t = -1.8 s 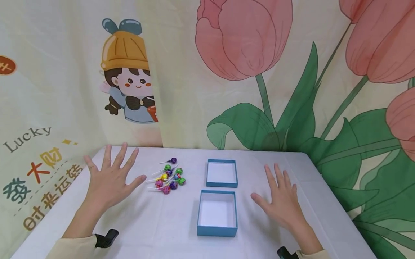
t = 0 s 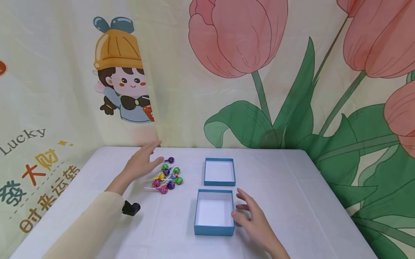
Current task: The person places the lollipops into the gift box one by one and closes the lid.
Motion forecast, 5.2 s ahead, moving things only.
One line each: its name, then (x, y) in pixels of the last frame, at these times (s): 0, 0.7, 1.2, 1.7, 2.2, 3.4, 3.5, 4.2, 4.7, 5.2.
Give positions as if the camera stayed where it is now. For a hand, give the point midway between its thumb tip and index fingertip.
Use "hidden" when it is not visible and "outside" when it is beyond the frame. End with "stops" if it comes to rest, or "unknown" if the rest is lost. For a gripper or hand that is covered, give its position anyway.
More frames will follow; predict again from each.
dark purple lollipop: (171, 160) (171, 160) (171, 160) (171, 160) (171, 160) (171, 154) (173, 154) (192, 161) (204, 171) (216, 183)
left hand: (153, 149) (159, 150) (160, 154) (161, 157) (162, 159) (162, 154) (164, 155) (182, 161) (193, 170) (205, 181)

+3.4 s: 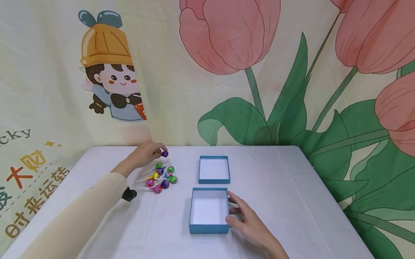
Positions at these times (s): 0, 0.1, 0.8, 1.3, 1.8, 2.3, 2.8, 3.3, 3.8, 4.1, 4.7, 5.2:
dark purple lollipop: (165, 153) (166, 153) (185, 160) (197, 170) (210, 182) (217, 192) (219, 194) (219, 198) (219, 199) stops
left hand: (156, 154) (157, 154) (175, 160) (187, 169) (199, 180) (206, 189) (208, 190) (208, 194) stops

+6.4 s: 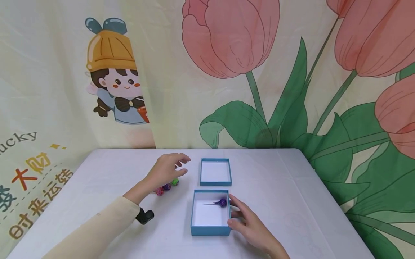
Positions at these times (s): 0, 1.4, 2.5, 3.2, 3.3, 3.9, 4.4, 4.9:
green lollipop: (161, 168) (161, 168) (160, 168) (159, 168) (159, 167) (168, 164) (184, 168) (199, 175)
left hand: (179, 164) (152, 164) (150, 167) (149, 166) (149, 166) (158, 164) (174, 167) (188, 175)

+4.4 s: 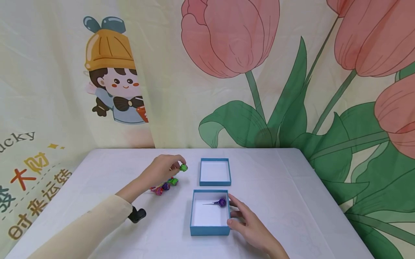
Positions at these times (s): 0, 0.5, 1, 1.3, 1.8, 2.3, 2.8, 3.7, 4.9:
green lollipop: (184, 168) (199, 175) (211, 186) (217, 193) (220, 201) (220, 204) (221, 207) stops
left hand: (173, 167) (187, 175) (200, 185) (206, 190) (209, 197) (209, 201) (211, 204) (212, 204) (208, 195)

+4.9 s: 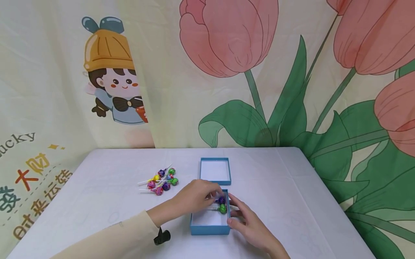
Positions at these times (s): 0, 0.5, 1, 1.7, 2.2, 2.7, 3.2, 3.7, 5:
purple patterned lollipop: (161, 173) (161, 173) (161, 173) (161, 173) (161, 172) (161, 172) (161, 171) (162, 172) (171, 163)
left hand: (208, 195) (192, 174) (173, 162) (163, 162) (161, 167) (161, 169) (157, 171) (155, 170) (162, 163)

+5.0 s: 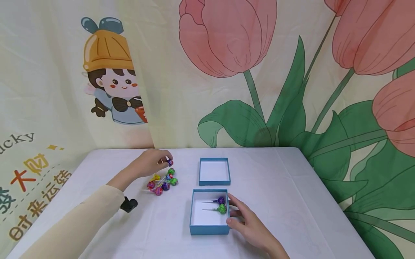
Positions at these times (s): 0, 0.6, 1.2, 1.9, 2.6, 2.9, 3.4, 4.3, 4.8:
purple patterned lollipop: (170, 163) (188, 169) (203, 182) (219, 199) (221, 208) (222, 210) (223, 213) stops
left hand: (161, 163) (180, 169) (194, 182) (209, 198) (212, 208) (212, 209) (213, 211) stops

